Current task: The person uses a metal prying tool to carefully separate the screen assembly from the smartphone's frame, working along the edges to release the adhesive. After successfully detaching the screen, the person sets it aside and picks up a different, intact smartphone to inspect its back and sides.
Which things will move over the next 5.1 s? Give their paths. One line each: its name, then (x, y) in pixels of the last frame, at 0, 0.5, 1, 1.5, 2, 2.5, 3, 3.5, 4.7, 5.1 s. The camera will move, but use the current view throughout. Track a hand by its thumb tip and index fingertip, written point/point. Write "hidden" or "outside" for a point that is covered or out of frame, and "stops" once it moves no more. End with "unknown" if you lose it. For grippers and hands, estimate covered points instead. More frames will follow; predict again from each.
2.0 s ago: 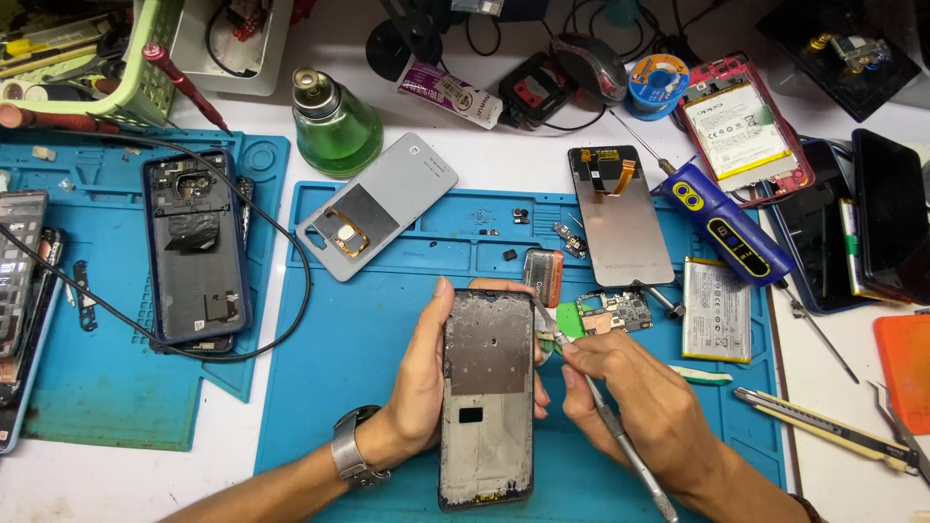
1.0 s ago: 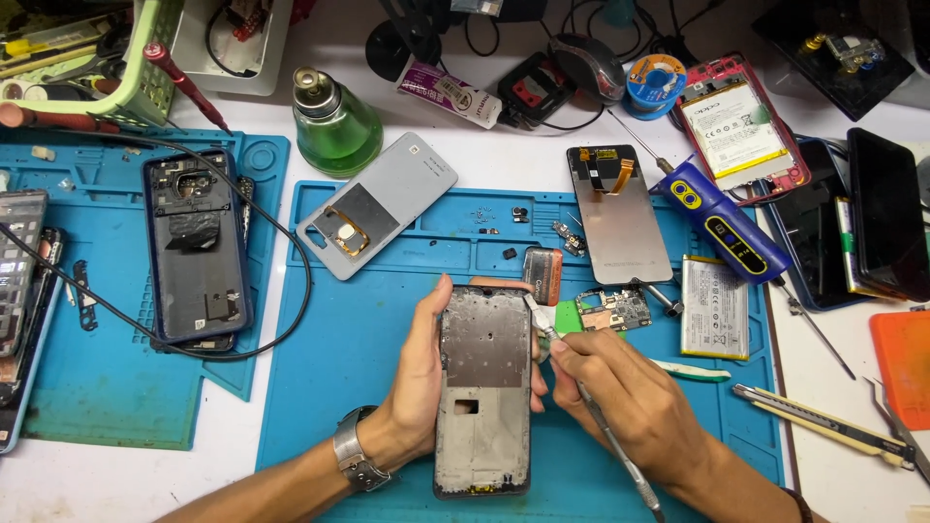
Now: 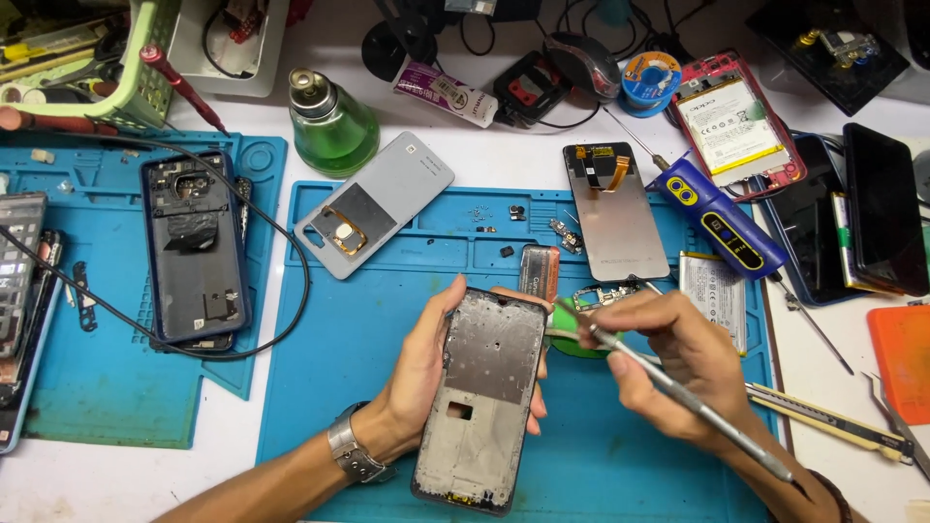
metal prying knife with silver handle: (671, 388) (668, 399) (661, 396) (666, 380) (671, 385) (651, 408) (648, 410) (648, 411) (661, 399) (654, 401)
left hand: (464, 278)/(549, 341) (467, 277)/(551, 337) (469, 273)/(545, 339) (484, 282)/(556, 348) (483, 280)/(556, 345) (475, 278)/(551, 337) (474, 277)/(552, 331) (473, 276)/(556, 321) (475, 277)/(552, 335) (476, 278)/(557, 323)
right hand: (611, 362)/(607, 331) (584, 355)/(598, 350) (578, 358)/(589, 354) (582, 360)/(587, 355) (584, 361)/(590, 350) (572, 362)/(591, 364) (569, 366)/(584, 365) (569, 365)/(584, 364) (567, 364)/(576, 349) (564, 362)/(572, 350)

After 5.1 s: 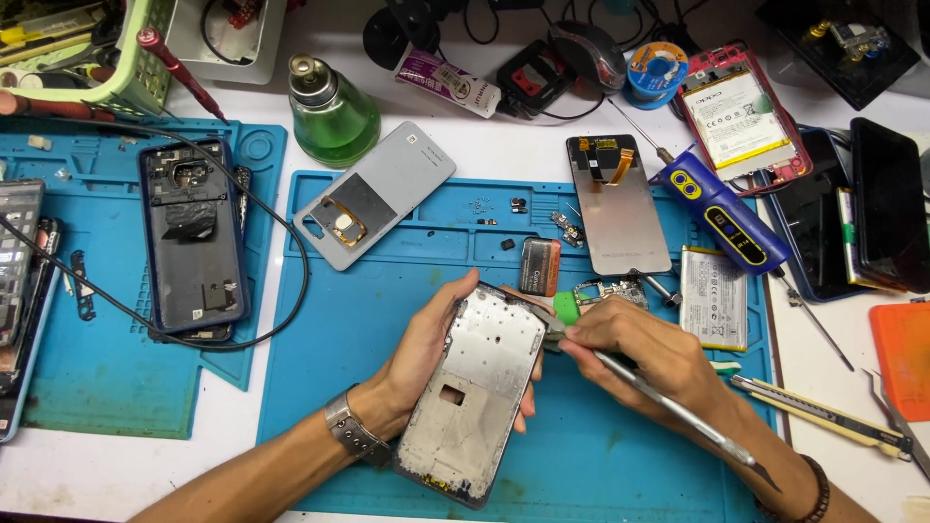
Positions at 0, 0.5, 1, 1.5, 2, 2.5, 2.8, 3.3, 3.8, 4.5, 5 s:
bare metal smartphone frame: (471, 394) (472, 397) (478, 400) (479, 402) (478, 404) (479, 404) (477, 403) (480, 403) (478, 402) (494, 418) (494, 423)
metal prying knife with silver handle: (654, 395) (654, 393) (649, 394) (656, 404) (644, 407) (641, 407) (638, 405) (642, 400) (627, 408) (653, 399) (615, 392)
left hand: (476, 271)/(557, 316) (479, 275)/(553, 333) (486, 278)/(555, 347) (485, 280)/(556, 341) (487, 282)/(556, 343) (487, 282)/(553, 359) (486, 281)/(556, 344) (487, 282)/(554, 351) (485, 282)/(551, 356) (515, 307)/(553, 403) (511, 304)/(556, 412)
right hand: (563, 355)/(572, 343) (567, 355)/(578, 345) (553, 356)/(567, 341) (568, 357)/(580, 345) (556, 363)/(570, 357) (556, 365)/(566, 355) (553, 365)/(570, 358) (555, 362)/(566, 347) (545, 356)/(562, 353) (545, 340)/(543, 326) (571, 327)/(576, 328)

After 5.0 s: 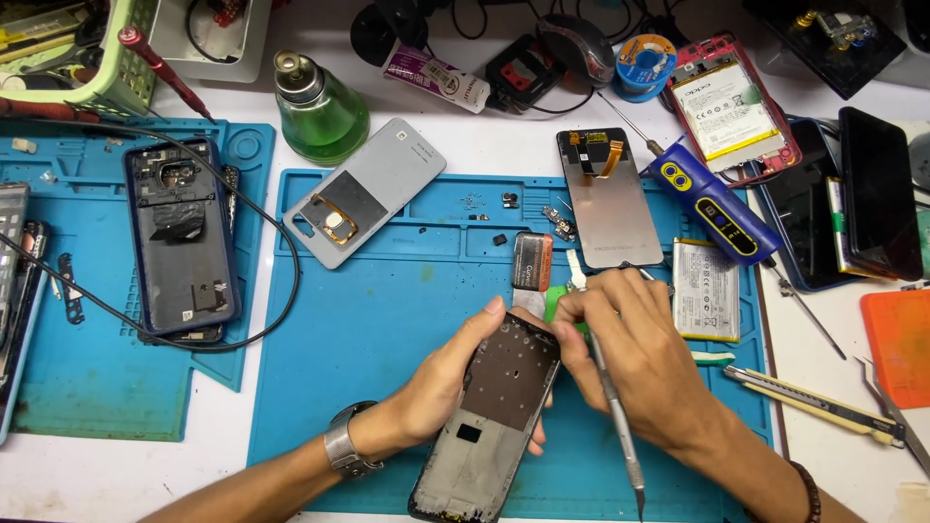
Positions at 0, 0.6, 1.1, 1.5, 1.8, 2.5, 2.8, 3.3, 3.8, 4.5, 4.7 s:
bare metal smartphone frame: (487, 418) (488, 410) (492, 422) (499, 434) (493, 421) (479, 352) (470, 343) (472, 345) (468, 338) (469, 340) (476, 350)
metal prying knife with silver handle: (607, 385) (621, 386) (607, 406) (581, 406) (628, 387) (629, 391) (612, 392) (612, 393) (607, 393) (589, 399) (592, 402)
left hand: (501, 299)/(549, 406) (483, 294)/(546, 360) (513, 313)/(536, 388) (525, 324)/(547, 367) (504, 308)/(552, 376) (482, 307)/(495, 266) (466, 296)/(478, 255) (468, 298)/(480, 260) (464, 292)/(473, 257) (465, 293)/(477, 255) (474, 303)/(484, 263)
right hand: (562, 321)/(567, 321) (554, 323)/(556, 310) (545, 336)/(546, 318) (530, 347)/(554, 335) (584, 341)/(584, 336) (564, 356)/(571, 328) (550, 362)/(557, 342) (545, 360)/(554, 343) (545, 363)/(555, 346) (534, 371)/(538, 352) (532, 367)/(538, 351)

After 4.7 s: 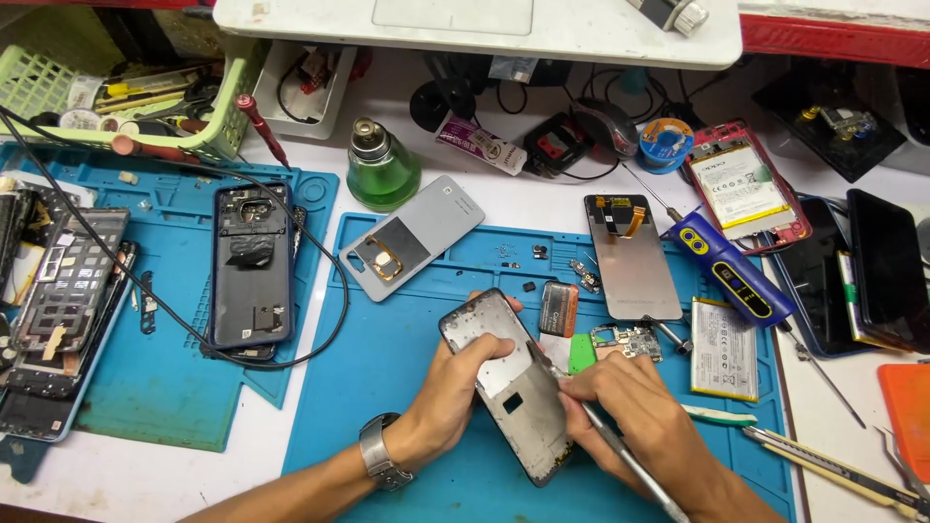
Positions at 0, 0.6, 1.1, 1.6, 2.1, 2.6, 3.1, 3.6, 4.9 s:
bare metal smartphone frame: (507, 386) (517, 399) (519, 411) (482, 353) (520, 413) (529, 431) stops
left hand: (508, 342)/(518, 306) (513, 357)/(527, 328) (517, 360)/(508, 382) (468, 316)/(477, 286) (519, 366)/(538, 341) (533, 381)/(522, 385) (532, 382)/(550, 358) (532, 386)/(536, 362) (529, 384)/(516, 392)
right hand: (559, 408)/(565, 392) (552, 399)/(561, 395) (556, 393)/(561, 394) (571, 415)/(574, 411) (558, 403)/(564, 394) (562, 396)/(571, 387) (577, 397)/(584, 375) (572, 396)/(581, 387) (565, 390)/(576, 387)

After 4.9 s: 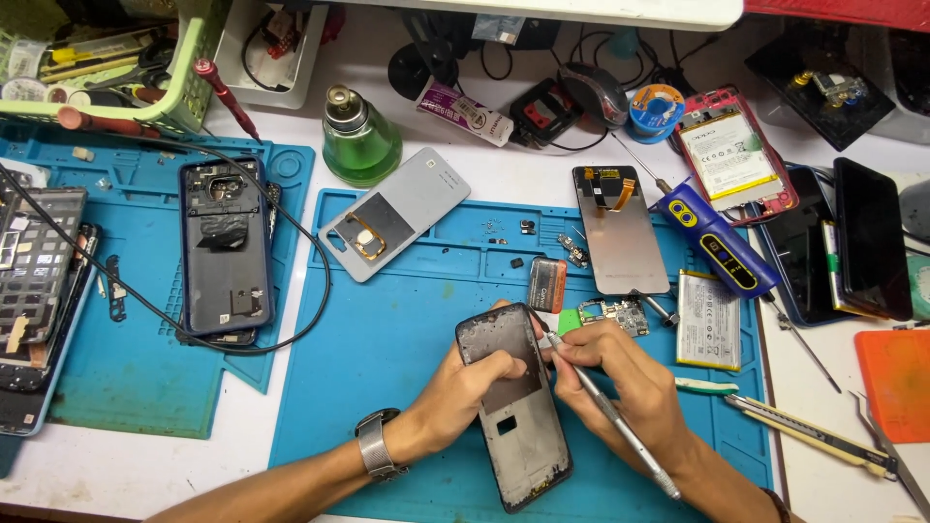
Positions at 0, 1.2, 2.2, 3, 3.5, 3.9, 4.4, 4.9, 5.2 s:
bare metal smartphone frame: (513, 405) (509, 406) (510, 410) (508, 366) (499, 351) (478, 317) (471, 299) stops
metal prying knife with silver handle: (604, 404) (599, 408) (619, 416) (651, 409) (617, 417) (629, 424) (635, 418) (635, 412) (642, 410)
left hand: (520, 360)/(507, 368) (519, 359)/(502, 367) (523, 366)/(514, 374) (507, 322)/(521, 307) (492, 307)/(504, 281) (462, 284)/(463, 303) (471, 279)/(474, 239) stops
right hand: (555, 366)/(567, 362) (552, 373)/(557, 360) (562, 373)/(570, 367) (575, 368)/(586, 352) (560, 378)/(567, 366) (560, 391)/(570, 364) (577, 375)/(583, 365) (583, 369)/(592, 368) (586, 363)/(595, 361)

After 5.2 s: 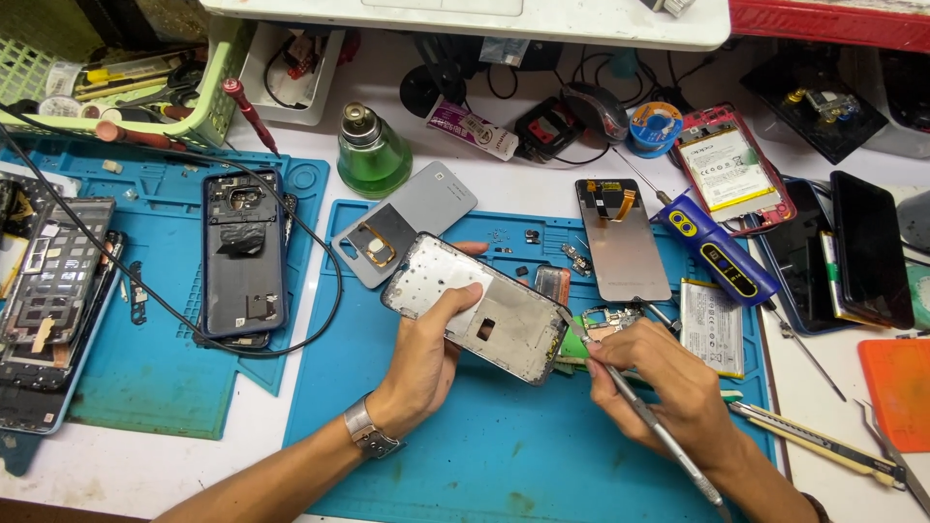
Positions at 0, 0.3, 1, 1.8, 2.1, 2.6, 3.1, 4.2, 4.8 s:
bare metal smartphone frame: (477, 308) (474, 308) (470, 308) (465, 315) (464, 317) (465, 315) (464, 316) (489, 349) (500, 371)
metal prying knife with silver handle: (644, 411) (646, 411) (655, 409) (659, 416) (672, 419) (661, 422) (660, 423) (637, 423) (620, 418)
left hand: (476, 286)/(477, 248) (474, 286)/(475, 245) (472, 287)/(474, 244) (469, 288)/(475, 266) (466, 290)/(473, 270) (466, 290)/(475, 270) (467, 289)/(475, 268) (495, 320)/(486, 336) (513, 339)/(530, 318)
right hand: (589, 366)/(598, 364) (591, 366)/(600, 362) (594, 368)/(602, 353) (594, 384)/(600, 377) (605, 377)/(611, 370) (593, 387)/(601, 381) (594, 390)/(600, 381) (574, 387)/(585, 386) (563, 388)/(565, 376)

